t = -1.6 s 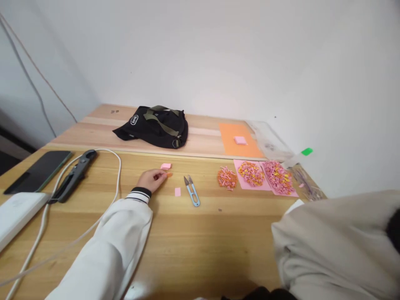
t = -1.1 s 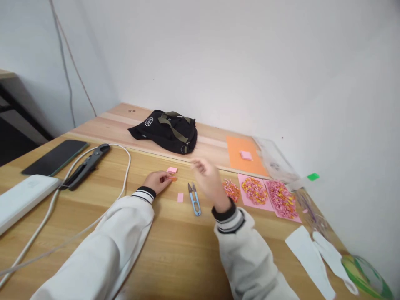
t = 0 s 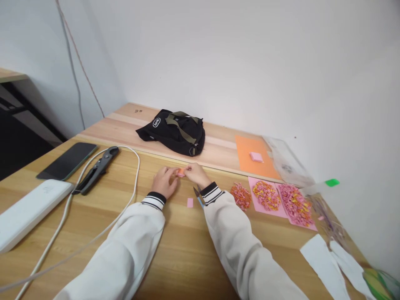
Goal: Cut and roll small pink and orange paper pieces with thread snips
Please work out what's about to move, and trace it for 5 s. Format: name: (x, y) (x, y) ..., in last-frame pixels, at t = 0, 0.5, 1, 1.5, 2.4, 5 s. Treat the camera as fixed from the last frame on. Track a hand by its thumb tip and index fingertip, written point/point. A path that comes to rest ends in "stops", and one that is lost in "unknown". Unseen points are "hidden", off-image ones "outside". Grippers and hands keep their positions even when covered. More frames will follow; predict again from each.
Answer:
left hand: (176, 178)/(178, 170) (176, 179)/(181, 175) (169, 178)/(177, 170) (174, 176)/(176, 171) (176, 175)/(176, 173) (183, 199)/(181, 193)
right hand: (186, 172)/(183, 174) (184, 172)/(182, 171) (179, 174)/(182, 173) (192, 205)/(191, 199) (179, 175)/(183, 173) (256, 198)/(242, 193)

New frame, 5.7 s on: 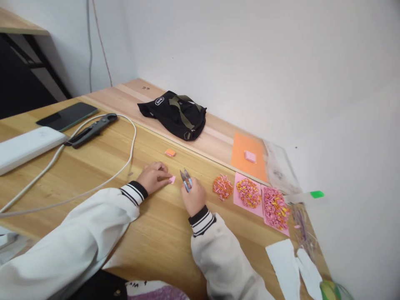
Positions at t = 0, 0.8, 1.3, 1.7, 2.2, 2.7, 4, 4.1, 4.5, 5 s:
small pink paper piece: (172, 179) (183, 181) (178, 172) (187, 164) (190, 167) stops
light blue thread snips: (187, 182) (193, 183) (193, 179) (197, 179) (194, 181) stops
left hand: (172, 180)/(172, 178) (184, 183)/(179, 187) (180, 174)/(179, 179) (190, 166)/(187, 172) stops
right hand: (185, 186)/(185, 184) (184, 181)/(184, 185) (197, 172)/(188, 179) (202, 170)/(192, 180) (198, 171)/(190, 182) stops

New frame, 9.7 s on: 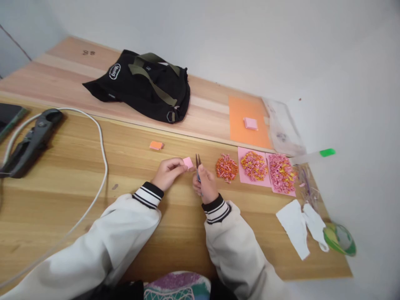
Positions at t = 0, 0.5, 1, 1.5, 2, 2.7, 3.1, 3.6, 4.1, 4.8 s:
small pink paper piece: (188, 163) (189, 168) (190, 167) (193, 170) (191, 171) (182, 159) (186, 161) stops
light blue thread snips: (199, 171) (202, 170) (202, 170) (204, 170) (204, 170) (192, 175) stops
right hand: (199, 164)/(193, 173) (191, 169)/(194, 172) (195, 167)/(194, 174) (195, 167)/(196, 173) (193, 167)/(196, 173) (195, 166)/(186, 179) stops

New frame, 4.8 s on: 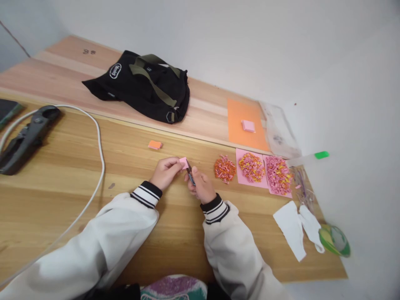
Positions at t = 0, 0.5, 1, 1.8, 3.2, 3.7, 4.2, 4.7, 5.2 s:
left hand: (185, 163)/(182, 172) (185, 164)/(182, 173) (183, 162)/(182, 170) (184, 163)/(181, 173) (185, 163)/(186, 162) stops
right hand: (194, 165)/(186, 180) (193, 165)/(187, 180) (194, 165)/(186, 181) (195, 165)/(186, 181) (190, 176)/(188, 166) unknown

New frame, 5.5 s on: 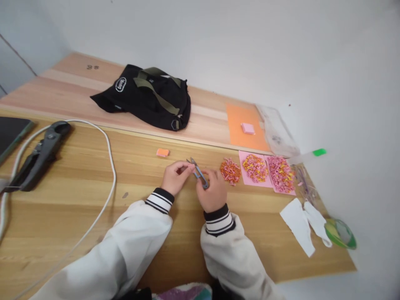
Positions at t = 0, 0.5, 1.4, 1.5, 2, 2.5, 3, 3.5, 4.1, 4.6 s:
small pink paper piece: (191, 167) (195, 170) (200, 171) (200, 172) (197, 174) stops
light blue thread snips: (199, 173) (197, 162) stops
left hand: (196, 167)/(194, 168) (197, 169)/(194, 168) (197, 170)/(195, 171) (196, 169)/(194, 172) (195, 168)/(194, 174) (196, 169)/(196, 173) (196, 168)/(195, 174) (198, 170)/(196, 174) (199, 169)/(192, 178) (196, 166)/(190, 179)

